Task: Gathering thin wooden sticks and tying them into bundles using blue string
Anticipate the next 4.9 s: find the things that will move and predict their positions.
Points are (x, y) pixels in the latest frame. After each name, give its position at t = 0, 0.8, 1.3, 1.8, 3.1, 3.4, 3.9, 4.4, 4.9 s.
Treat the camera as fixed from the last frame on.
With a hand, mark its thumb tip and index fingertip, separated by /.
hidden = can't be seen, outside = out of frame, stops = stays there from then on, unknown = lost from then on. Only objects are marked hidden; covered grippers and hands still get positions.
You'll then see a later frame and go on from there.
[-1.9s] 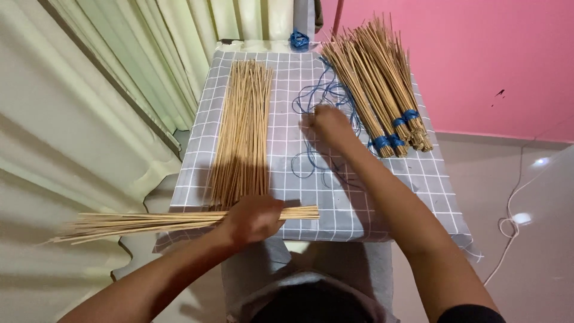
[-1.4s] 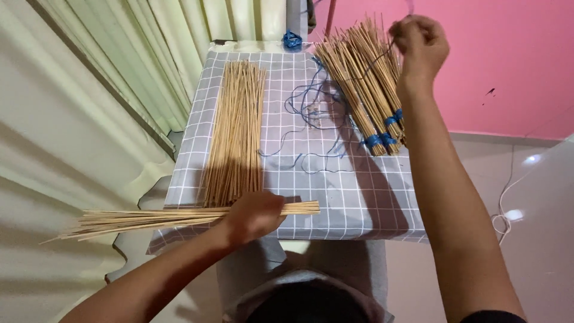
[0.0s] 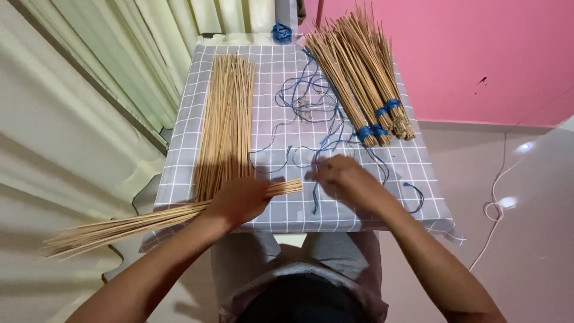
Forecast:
bundle of thin wooden sticks: (178, 214) (204, 207) (209, 203) (205, 202) (201, 206) (206, 206) (177, 197) (200, 204) (177, 196)
piece of blue string: (372, 175) (383, 190) (375, 208) (366, 216) (314, 192) (314, 182) (301, 177) (315, 188) (304, 171)
left hand: (266, 193)/(260, 201) (316, 201)/(292, 182) (313, 197)/(296, 177) (315, 182)/(298, 173) (313, 206)/(303, 193) (307, 195)/(303, 189) (293, 183)/(289, 174) (315, 207)/(307, 192) (288, 169)/(286, 168)
right hand: (321, 183)/(310, 179) (316, 156)/(311, 144) (316, 172)/(312, 158) (314, 179)/(315, 175) (316, 178)/(316, 174) (311, 183)/(310, 180) (327, 200)/(324, 200) (314, 173)/(312, 170) (332, 199)/(324, 192)

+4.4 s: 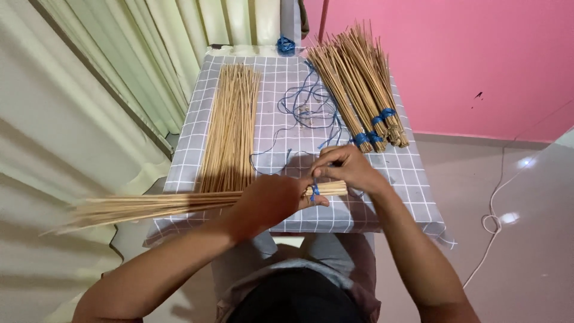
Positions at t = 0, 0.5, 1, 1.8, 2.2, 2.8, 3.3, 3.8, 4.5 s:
bundle of thin wooden sticks: (205, 200) (183, 193) (201, 199) (180, 196) (209, 208) (184, 198) (200, 206) (201, 205) (181, 205)
piece of blue string: (315, 189) (304, 172) (318, 188) (297, 175) (316, 186) (300, 177) (316, 194) (296, 158) (301, 186)
left hand: (314, 206)/(307, 192) (289, 170)/(288, 169) (307, 200)/(306, 191) (286, 179)/(281, 174) (309, 196)/(309, 186) (283, 186)/(289, 175) (306, 204)/(304, 197) (302, 166)/(281, 182) (280, 197)/(292, 184)
right hand: (314, 175)/(312, 172) (330, 199)/(322, 193) (317, 163)/(312, 160) (322, 177)/(312, 173) (310, 177)/(307, 174) (334, 180)/(325, 179) (317, 168)/(311, 167) (322, 189)/(316, 179) (327, 193)/(315, 198)

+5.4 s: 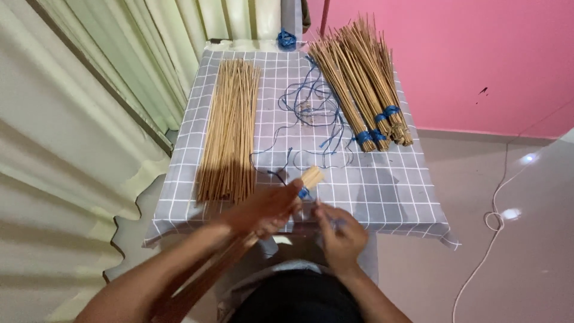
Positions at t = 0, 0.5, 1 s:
bundle of thin wooden sticks: (235, 251) (271, 292) (275, 290)
piece of blue string: (304, 193) (322, 226) (322, 228)
left hand: (294, 184)/(288, 222) (311, 212)/(320, 249) (312, 213)/(328, 249)
right hand: (317, 214)/(319, 225) (323, 214)/(314, 204) (324, 215)/(318, 212)

